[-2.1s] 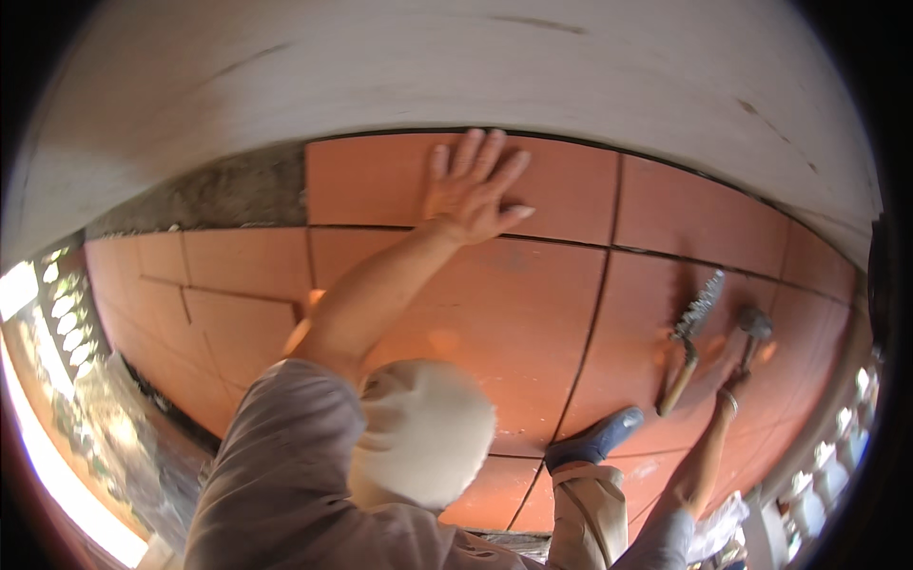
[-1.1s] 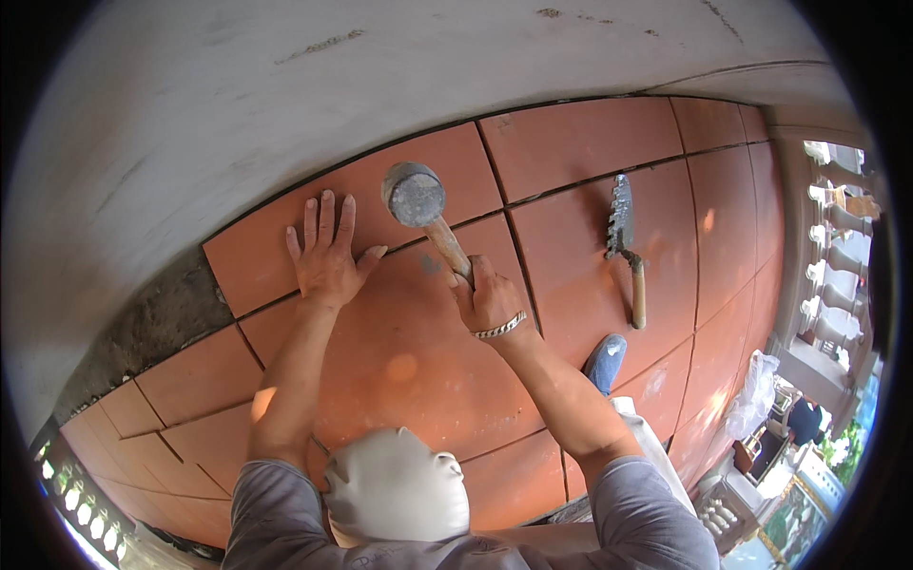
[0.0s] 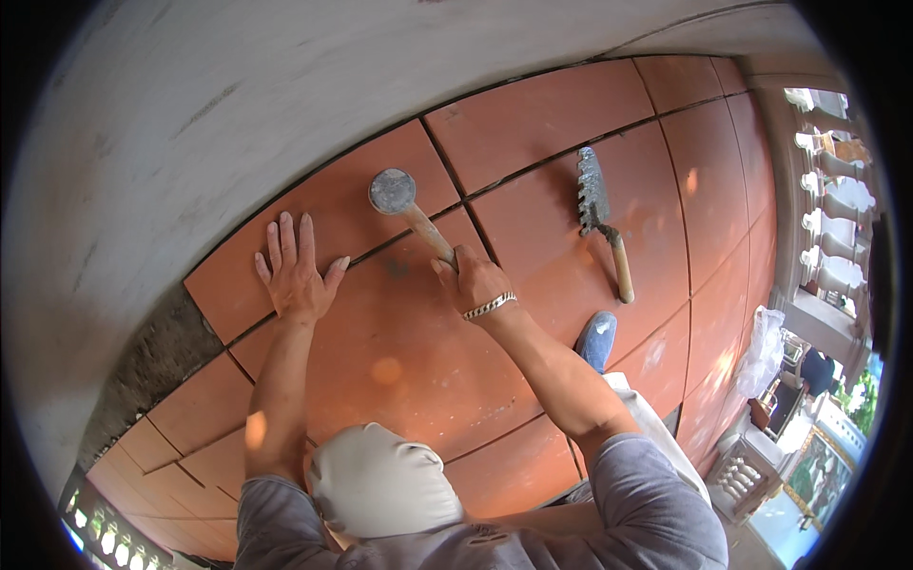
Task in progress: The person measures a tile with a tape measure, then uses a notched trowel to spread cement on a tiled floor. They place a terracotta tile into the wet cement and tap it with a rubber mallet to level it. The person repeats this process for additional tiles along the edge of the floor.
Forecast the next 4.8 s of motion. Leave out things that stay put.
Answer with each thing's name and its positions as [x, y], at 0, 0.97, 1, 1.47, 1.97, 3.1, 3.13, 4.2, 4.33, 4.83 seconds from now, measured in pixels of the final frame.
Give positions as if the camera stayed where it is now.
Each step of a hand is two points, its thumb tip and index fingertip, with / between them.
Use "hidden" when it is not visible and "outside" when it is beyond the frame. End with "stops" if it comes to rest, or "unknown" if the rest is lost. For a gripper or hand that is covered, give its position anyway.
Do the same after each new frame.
rubber mallet with wooden handle: [408, 211] [437, 183] [435, 185] [322, 241] [338, 245] [399, 187] [400, 187] [414, 195] stops
right hand: [438, 265]/[458, 264] [463, 242]/[484, 243] [460, 242]/[481, 244] [358, 284]/[384, 271] [368, 296]/[391, 283] [416, 250]/[436, 250] [417, 248]/[437, 248] [433, 252]/[455, 255] stops

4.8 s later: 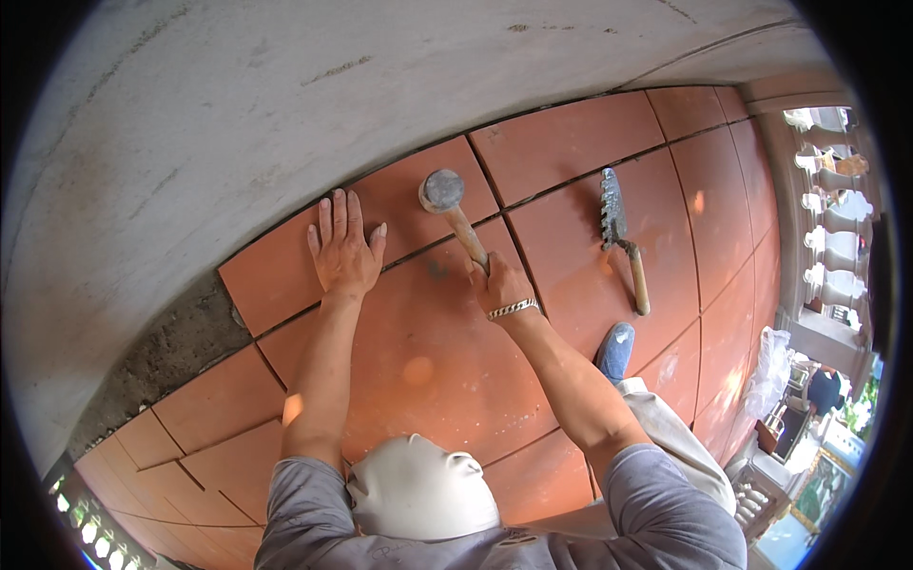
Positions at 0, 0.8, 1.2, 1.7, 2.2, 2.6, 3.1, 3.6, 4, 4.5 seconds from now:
rubber mallet with wooden handle: [452, 211] [379, 263] [370, 263] [407, 250] [399, 266] [398, 251] [411, 230] [419, 230] [425, 228] [428, 230]
left hand: [379, 230]/[351, 194] [371, 312]/[333, 285] [375, 310]/[339, 284] [375, 310]/[338, 284] [364, 314]/[331, 289] [350, 304]/[318, 278] [354, 253]/[324, 219] [353, 253]/[323, 219] [354, 253]/[323, 219] [366, 250]/[330, 217]
right hand: [468, 264]/[488, 269] [416, 305]/[429, 289] [417, 294]/[434, 279] [444, 291]/[461, 277] [441, 303]/[462, 297] [434, 297]/[455, 291] [438, 283]/[456, 269] [447, 281]/[465, 277] [453, 280]/[471, 277] [462, 279]/[481, 279]

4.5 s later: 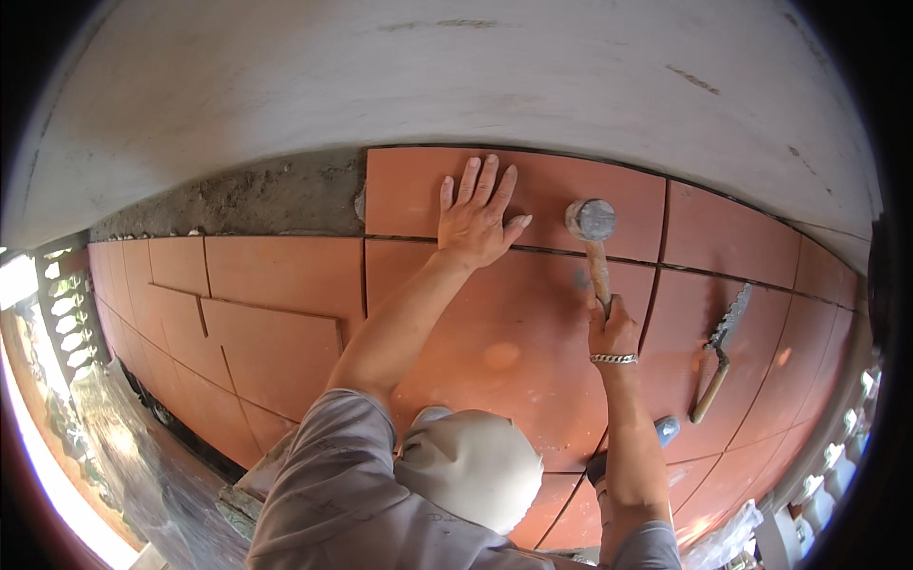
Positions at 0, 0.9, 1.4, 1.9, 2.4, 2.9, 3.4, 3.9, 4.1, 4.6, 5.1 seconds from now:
rubber mallet with wooden handle: [593, 239] [590, 245] [590, 243] [589, 274] [599, 334] stops
notched trowel with wooden handle: [718, 345] [718, 345] [718, 345] [718, 345] [718, 345] [724, 334] [712, 344] [738, 427] [722, 502] outside outside
cement bucket with wire handle: [257, 487] [257, 487] [257, 487] [257, 487] [257, 487] [257, 487] [257, 487] [257, 487] [257, 487] [281, 521] [249, 489]
right hand: [591, 299]/[602, 308] [582, 302]/[595, 312] [580, 300]/[594, 309] [587, 337]/[606, 330] [712, 350]/[727, 338] [720, 355]/[726, 340] [726, 369]/[731, 346] [759, 433]/[768, 399] [749, 499]/[763, 471] outside/[743, 565] outside

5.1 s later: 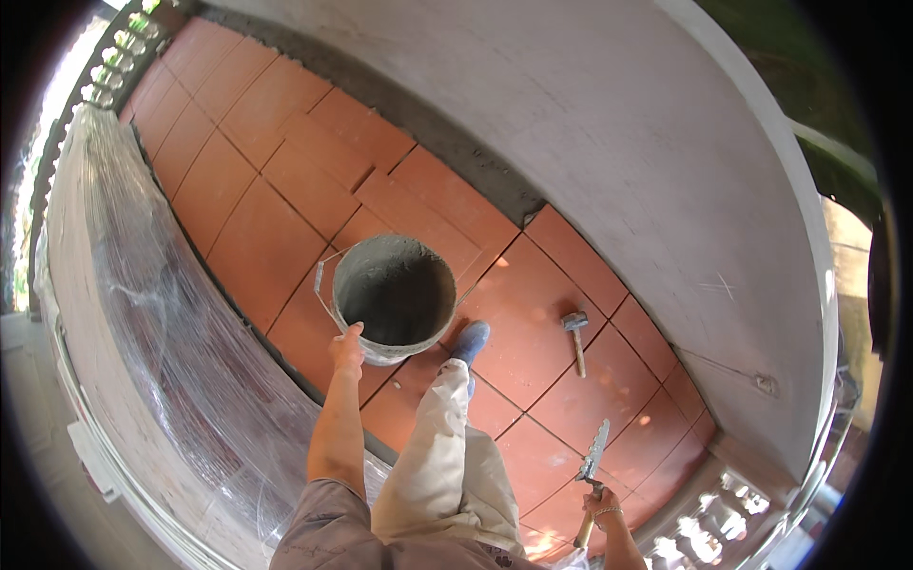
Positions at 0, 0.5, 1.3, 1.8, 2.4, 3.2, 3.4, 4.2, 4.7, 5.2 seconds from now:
notched trowel with wooden handle: [591, 475] [556, 491] [354, 198] [273, 151] [272, 145] [270, 136] [260, 146] [267, 154] [271, 159] [275, 163]
cement bucket with wire handle: [394, 298] [312, 247] [261, 156] [261, 151] [261, 155] [269, 149] stops
left hand: [358, 324]/[355, 335] [264, 266]/[262, 279] [233, 173]/[226, 176] [232, 152]/[230, 138] [233, 148]/[238, 129] [239, 129]/[246, 118] [237, 132]/[245, 119] [234, 140]/[241, 125] [241, 139]/[249, 123] [242, 138]/[248, 121]
right hand: [586, 496]/[591, 496] [551, 496]/[551, 503] [387, 255]/[405, 246] [281, 169]/[279, 163] [264, 199]/[261, 195] [266, 135]/[270, 140] [257, 149]/[261, 151] [269, 170]/[267, 162] [293, 180]/[286, 172] [298, 171]/[292, 167]

